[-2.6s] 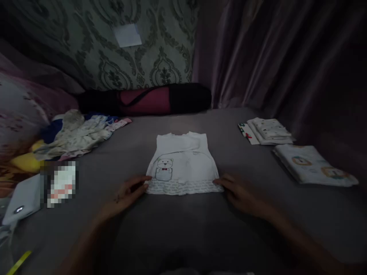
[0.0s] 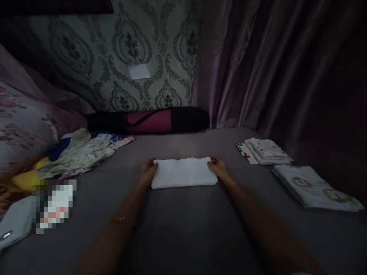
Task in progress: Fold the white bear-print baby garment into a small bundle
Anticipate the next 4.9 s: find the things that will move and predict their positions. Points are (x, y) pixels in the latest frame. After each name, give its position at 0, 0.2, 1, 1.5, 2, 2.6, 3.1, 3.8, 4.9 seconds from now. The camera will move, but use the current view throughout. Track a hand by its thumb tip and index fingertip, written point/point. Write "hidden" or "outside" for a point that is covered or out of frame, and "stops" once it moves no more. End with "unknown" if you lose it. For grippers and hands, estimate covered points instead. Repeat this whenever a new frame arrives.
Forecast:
left hand: (159, 163)/(156, 159) (158, 161)/(156, 156) (157, 160)/(155, 157) (181, 170)/(181, 164) (184, 172)/(180, 163) (177, 173)/(174, 164) (170, 170)/(166, 162) (167, 170)/(165, 163) (185, 169)/(182, 161)
right hand: (209, 163)/(209, 159) (210, 162)/(210, 158) (212, 160)/(210, 160) (185, 170)/(180, 165) (186, 172)/(182, 163) (193, 169)/(191, 162) (196, 168)/(194, 161) (201, 160)/(198, 158) (191, 169)/(195, 160)

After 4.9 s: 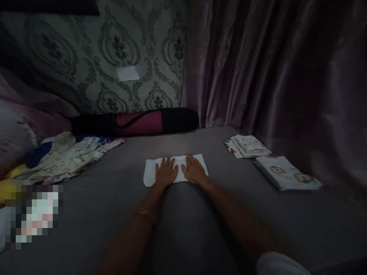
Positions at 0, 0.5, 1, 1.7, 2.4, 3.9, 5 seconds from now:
left hand: (177, 166)/(174, 159) (170, 170)/(171, 162) (145, 164)/(144, 159) (155, 174)/(154, 166) (148, 176)/(149, 170) (144, 177)/(146, 170) (142, 177)/(145, 169)

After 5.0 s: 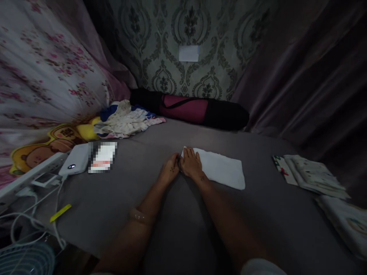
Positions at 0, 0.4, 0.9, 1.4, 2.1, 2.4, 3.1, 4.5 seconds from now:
white bear-print baby garment: (213, 167) (213, 167) (213, 167) (216, 168) (214, 167) (213, 167) (216, 167) (223, 170)
left hand: (177, 160)/(181, 154) (180, 161)/(180, 158) (183, 161)/(177, 165) (193, 160)/(194, 155) (216, 163)/(211, 154) (216, 163)/(211, 154) (217, 161)/(215, 156) (219, 164)/(216, 158)
right hand: (182, 157)/(185, 149) (204, 151)/(205, 144) (251, 170)/(245, 174) (241, 166)/(240, 167) (245, 167)/(242, 168) (244, 168)/(242, 172) (233, 167)/(232, 168) (241, 172)/(239, 166)

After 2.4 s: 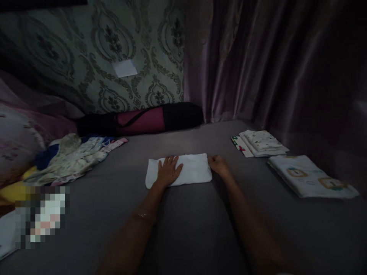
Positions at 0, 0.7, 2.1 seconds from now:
right hand: (209, 158)/(210, 163) (198, 162)/(199, 163) (204, 164)/(202, 159)

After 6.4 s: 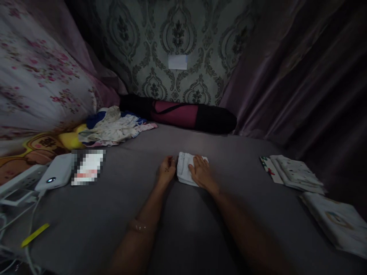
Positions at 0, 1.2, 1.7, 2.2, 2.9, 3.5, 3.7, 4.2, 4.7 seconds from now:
white bear-print baby garment: (193, 169) (193, 169) (193, 169) (194, 169) (197, 169) (188, 152) (200, 163) (205, 169) (202, 168)
left hand: (172, 160)/(173, 157) (168, 161)/(170, 157) (183, 165)/(175, 169) unknown
right hand: (190, 165)/(194, 156) (176, 167)/(179, 158) unknown

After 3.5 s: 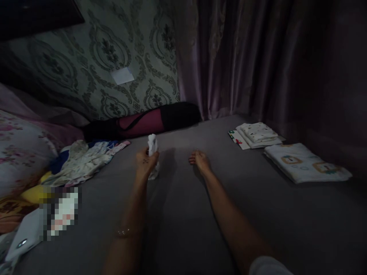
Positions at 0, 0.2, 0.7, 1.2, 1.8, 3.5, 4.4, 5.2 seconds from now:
white bear-print baby garment: (153, 157) (172, 161) (178, 164) (176, 165) (176, 165) (176, 168) (195, 171) (279, 124)
left hand: (158, 153)/(155, 150) (173, 157)/(171, 154) (175, 151)/(176, 154) (186, 156)/(185, 149) (187, 151)/(185, 148) (173, 162)/(168, 159) (183, 165)/(185, 163) (182, 165)/(180, 162)
right hand: (196, 150)/(191, 154) (197, 149)/(192, 154) (196, 148)/(192, 154) (202, 147)/(196, 151) (202, 147)/(195, 152) (182, 160)/(187, 160) (200, 162)/(201, 161) (285, 118)/(284, 118)

